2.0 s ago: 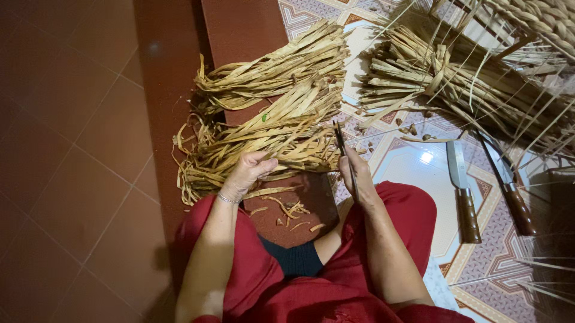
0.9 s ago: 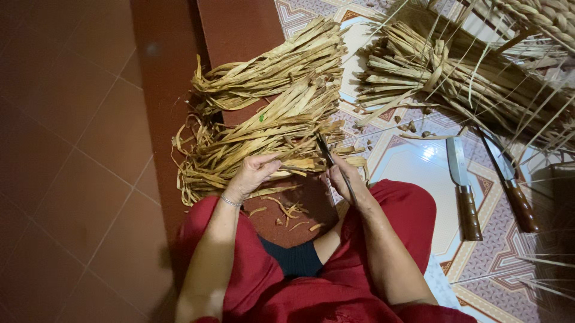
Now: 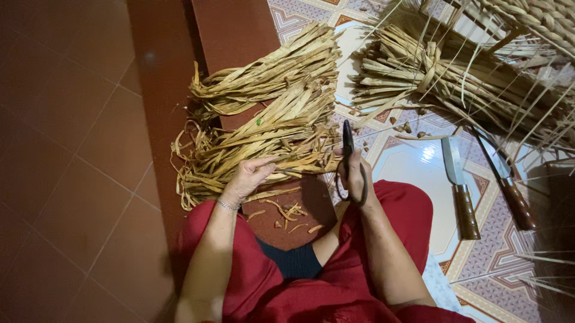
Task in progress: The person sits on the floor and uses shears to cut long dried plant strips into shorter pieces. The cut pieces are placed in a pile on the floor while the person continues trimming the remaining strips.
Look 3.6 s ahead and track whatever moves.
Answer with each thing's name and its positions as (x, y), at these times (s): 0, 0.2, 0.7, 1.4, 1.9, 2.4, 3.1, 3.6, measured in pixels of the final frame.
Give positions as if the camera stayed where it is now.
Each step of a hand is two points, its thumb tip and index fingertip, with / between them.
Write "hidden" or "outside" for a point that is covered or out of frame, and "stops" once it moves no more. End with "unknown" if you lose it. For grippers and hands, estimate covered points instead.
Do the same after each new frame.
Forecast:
black metal shears: (349, 159) (341, 160) (327, 170) (341, 159) (326, 174) (311, 174) (316, 170) (309, 167)
handful of long dried plant strips: (271, 165) (273, 164) (276, 165) (268, 154) (254, 146) (249, 153) (243, 154) (243, 172)
left hand: (273, 169)/(278, 160) (276, 167)/(281, 156) (278, 169)/(284, 157) (271, 160)/(273, 148) (245, 148)/(243, 151) (232, 157)/(232, 161) (223, 160)/(222, 163) (217, 178)/(215, 178)
right hand: (356, 152)/(337, 151) (336, 166)/(334, 151) (318, 179)/(324, 153) (340, 159)/(332, 156) (338, 167)/(314, 165) (318, 158)/(294, 164) (318, 158)/(304, 171) (317, 151)/(292, 158)

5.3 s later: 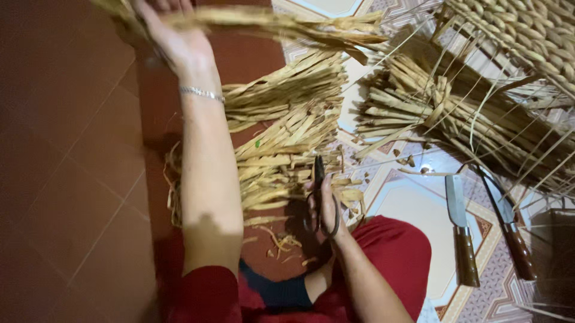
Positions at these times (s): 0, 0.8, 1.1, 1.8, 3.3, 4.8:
black metal shears: (320, 193) (336, 192) (351, 183) (359, 180) (316, 203) (363, 183)
loose pile of dried plant strips: (272, 161) (268, 162) (272, 176) (269, 185) stops
few dried plant strips: hidden hidden hidden hidden (296, 184) (304, 196)
left hand: (139, 3)/outside (259, 147)/(246, 133) (284, 194)/(272, 162) (305, 184)/(302, 180) (302, 178)/(303, 179) (310, 190)/(307, 191)
right hand: (330, 179)/(307, 189) (346, 180)/(321, 185) (365, 173)/(337, 176) (375, 169)/(349, 168) (311, 200)/(311, 192) (370, 172)/(353, 169)

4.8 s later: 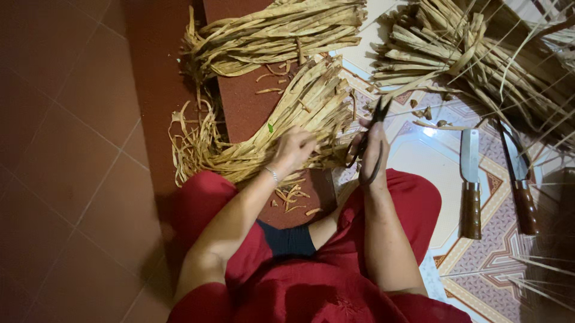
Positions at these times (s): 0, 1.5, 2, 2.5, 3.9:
black metal shears: (371, 137) (333, 153) (381, 139) (322, 156) (364, 136)
few dried plant strips: (307, 151) (302, 144) (297, 150) (289, 129) (290, 139)
left hand: (314, 145)/(311, 146) (312, 135)/(312, 134) (293, 145)/(294, 142) (301, 132)/(300, 130) (302, 145)/(298, 131)
right hand: (381, 125)/(361, 123) (349, 134)/(325, 137) (407, 124)/(372, 121) (320, 149)/(316, 156) (376, 124)/(353, 125)

